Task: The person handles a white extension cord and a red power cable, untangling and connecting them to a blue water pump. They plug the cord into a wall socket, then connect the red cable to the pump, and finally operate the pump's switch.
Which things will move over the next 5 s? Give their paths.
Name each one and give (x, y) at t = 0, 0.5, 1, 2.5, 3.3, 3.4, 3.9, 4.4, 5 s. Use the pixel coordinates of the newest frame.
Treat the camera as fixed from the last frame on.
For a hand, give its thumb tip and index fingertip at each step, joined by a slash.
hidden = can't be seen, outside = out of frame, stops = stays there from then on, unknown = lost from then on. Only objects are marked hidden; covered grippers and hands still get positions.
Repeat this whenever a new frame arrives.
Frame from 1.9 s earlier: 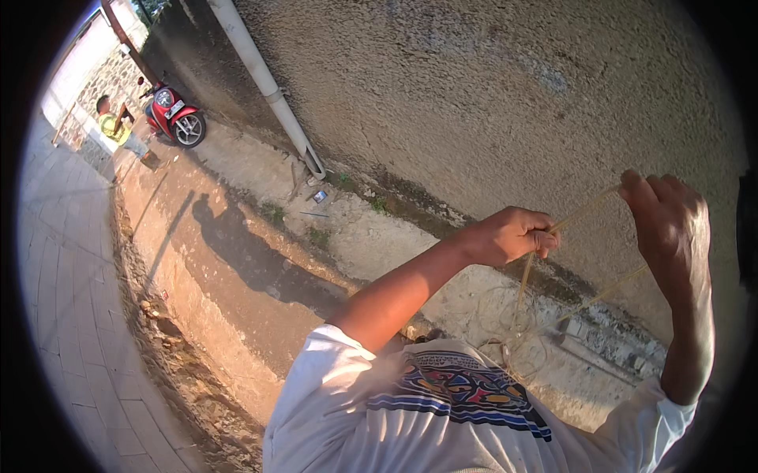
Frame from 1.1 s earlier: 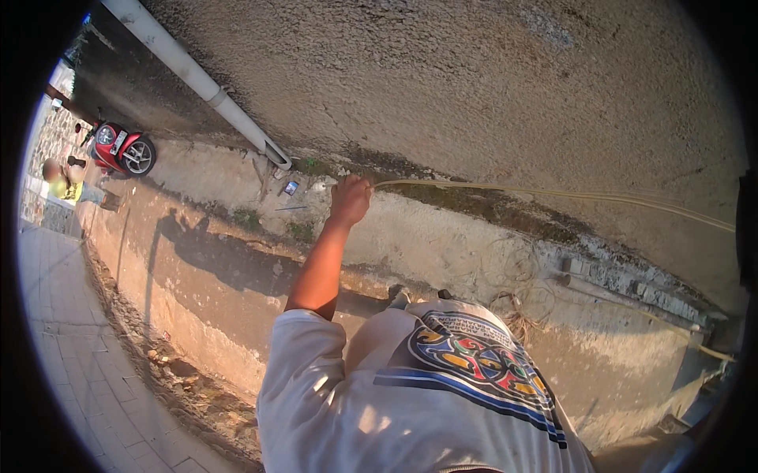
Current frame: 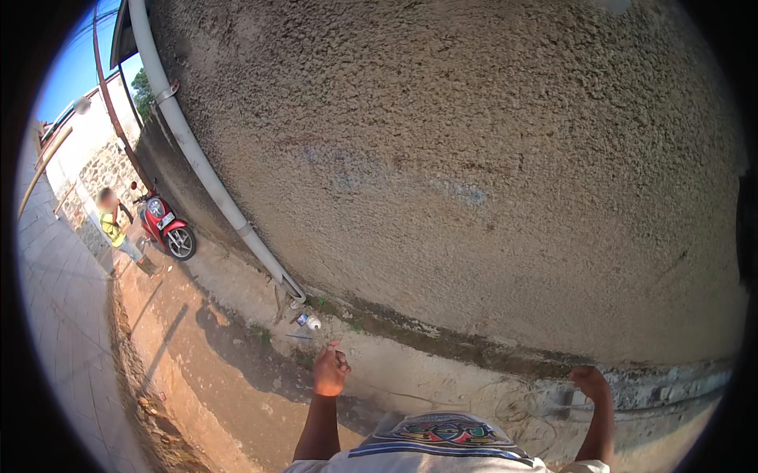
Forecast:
long yellow and red extension cable with white plug: (450, 400) (521, 264) (658, 121) (643, 35) hidden hidden hidden (673, 33) (653, 35)
white double socket with thick white cord: hidden outside outside outside outside outside (529, 14) (561, 42) (556, 57)
left hand: (330, 348)/(336, 345) (494, 312)/(493, 300) outside outside outside outside outside outside outside
right hand: (572, 377)/(573, 378) (513, 272)/(503, 271) (638, 92)/(598, 87) (622, 7)/(596, 14) unknown

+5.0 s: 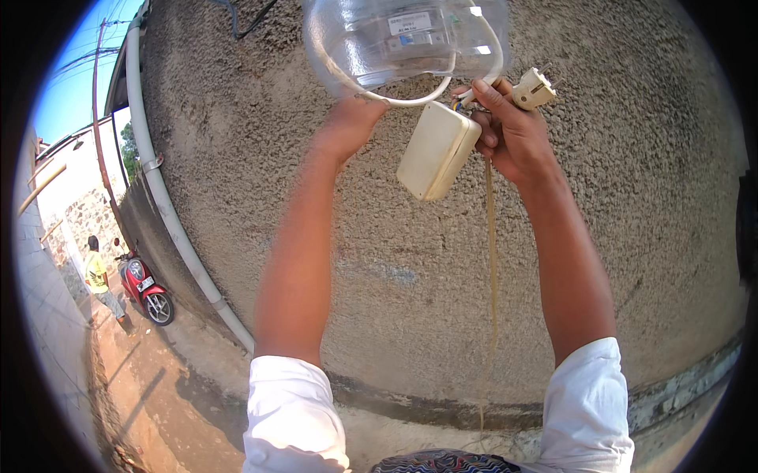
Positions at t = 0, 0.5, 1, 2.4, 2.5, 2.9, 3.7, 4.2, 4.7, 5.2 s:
long yellow and red extension cable with white plug: (532, 90) (520, 186) (498, 228) (461, 407) (456, 389) (444, 367) (435, 376) (440, 367) (431, 376) (420, 441)
white double socket with thick white cord: (437, 150) (442, 229) (432, 263) (397, 345) (392, 348) (409, 351) (404, 359) (411, 353) (397, 352) (392, 332)
left hand: (385, 103)/(365, 93) (372, 115)/(368, 123) (343, 74)/(346, 119) (383, 363)/(385, 321) (379, 367)/(380, 326) (405, 374)/(403, 330) (424, 386)/(410, 335) (437, 375)/(426, 338) (421, 373)/(386, 320) (422, 440)/(425, 427)
right hand: (480, 88)/(470, 91) (480, 187)/(478, 185) (466, 235)/(466, 234) (460, 421)/(463, 403) (451, 408)/(461, 379) (450, 384)/(451, 362) (435, 390)/(445, 364) (434, 384)/(444, 360) (445, 408)/(444, 408) (415, 466)/(418, 467)

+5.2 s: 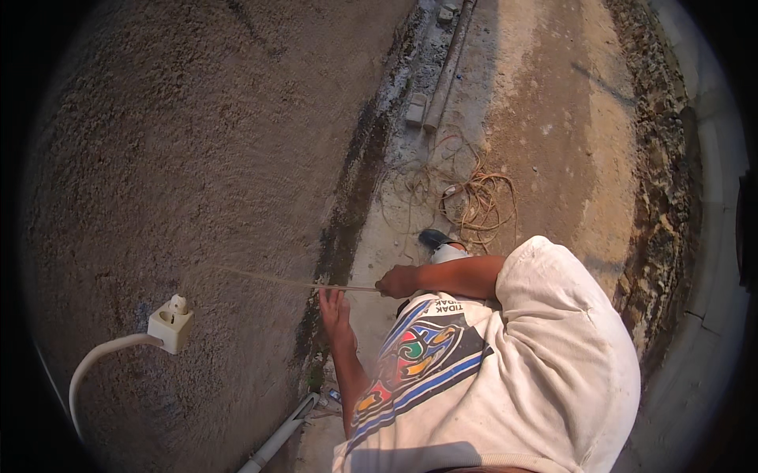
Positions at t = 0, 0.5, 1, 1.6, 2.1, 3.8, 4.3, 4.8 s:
long yellow and red extension cable with white plug: (353, 289) (319, 325) (330, 342) (330, 328) (451, 223) (467, 215) (521, 142) (592, 97)
left hand: (341, 300)/(328, 290) (338, 342)/(339, 340) (347, 356)/(348, 354) (356, 353)/(357, 350) (333, 308)/(319, 298) (444, 232)/(440, 236) (396, 174)/(397, 172) (677, 35)/(668, 16)
right hand: (385, 297)/(387, 291) (106, 253)/(110, 230) unknown

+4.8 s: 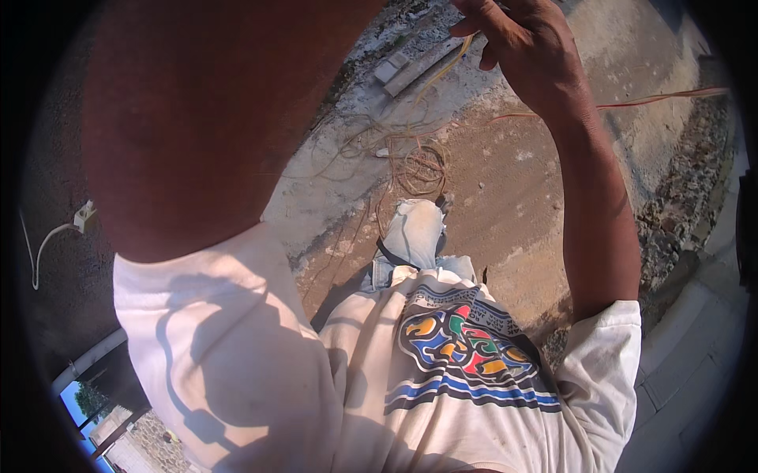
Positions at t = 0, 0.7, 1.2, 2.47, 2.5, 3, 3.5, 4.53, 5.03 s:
long yellow and red extension cable with white plug: (415, 163) (404, 156) (408, 171) (380, 90) (382, 90) (435, 46) outside outside outside
left hand: (632, 159)/(655, 5) (377, 196)/(373, 199) (370, 172)/(363, 176) (357, 105)/(359, 106) (366, 96)/(367, 98) (448, 55)/(419, 49) (444, 24)/(444, 32) (587, 15)/(582, 16) outside
right hand: outside (585, 42)/(585, 46) (508, 131)/(511, 136) (457, 100)/(458, 105) (444, 88)/(446, 96) outside unknown

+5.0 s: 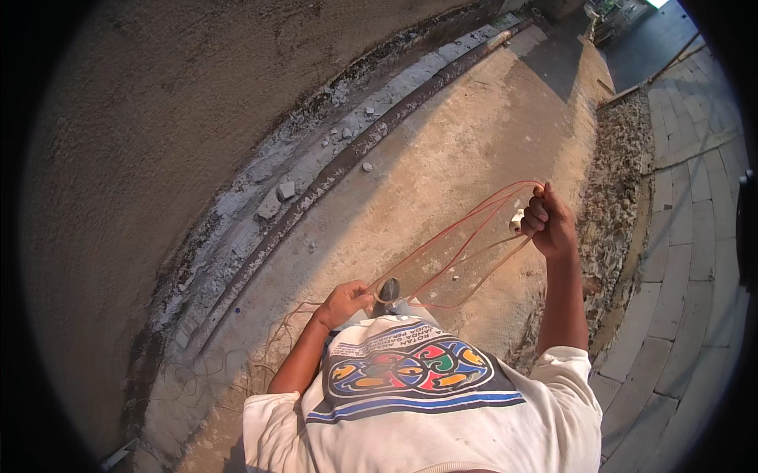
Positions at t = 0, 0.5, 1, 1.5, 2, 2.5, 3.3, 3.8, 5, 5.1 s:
long yellow and red extension cable with white plug: (474, 231) (441, 137) (397, 67) (390, 38) (428, 14) (410, 41) (391, 45) outside (386, 49) (388, 57)
left hand: (369, 299)/(367, 301) (397, 174)/(395, 175) (373, 119)/(369, 122) (403, 66)/(397, 73) (393, 148)/(389, 155) (418, 62)/(408, 68) (402, 55)/(393, 59) (393, 144)/(387, 150) (393, 70)/(388, 74) (381, 94)/(376, 98)
right hand: (553, 185)/(540, 195) (421, 120)/(418, 125) (421, 22)/(424, 26) (397, 39)/(398, 45) outside (416, 31)/(418, 36) (393, 39)/(390, 46) outside (399, 52)/(397, 57) (399, 43)/(399, 47)

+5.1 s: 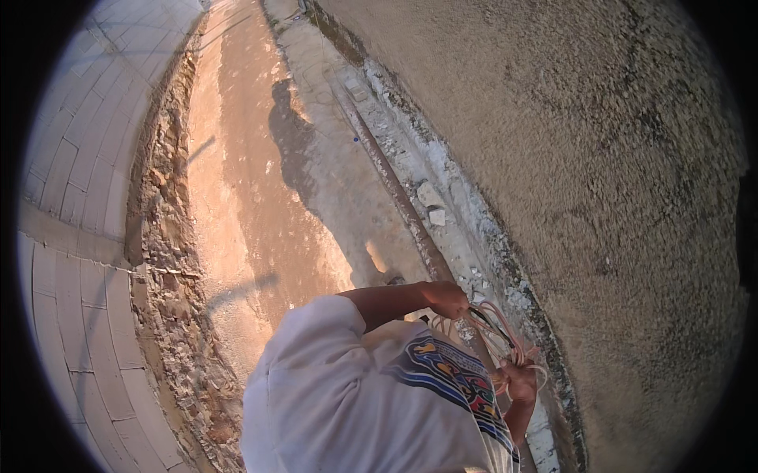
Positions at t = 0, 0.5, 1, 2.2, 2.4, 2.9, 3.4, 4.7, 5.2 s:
long yellow and red extension cable with white plug: (503, 341) (343, 238) (477, 254) (492, 271) (428, 212) (410, 170) (317, 99) (303, 35) (315, 42)
left hand: (452, 314)/(452, 309) (255, 184)/(249, 189) (496, 47)/(493, 45) (409, 220)/(414, 223) (410, 210)/(414, 212) (261, 133)/(260, 134) (231, 46)/(230, 48) outside outside
right hand: (513, 359)/(511, 358) (556, 398)/(549, 401) (510, 338)/(503, 347) (519, 272)/(521, 271) (418, 206)/(425, 207) (524, 309)/(514, 310) (398, 241)/(392, 247) (339, 166)/(336, 171) (327, 147)/(323, 153)

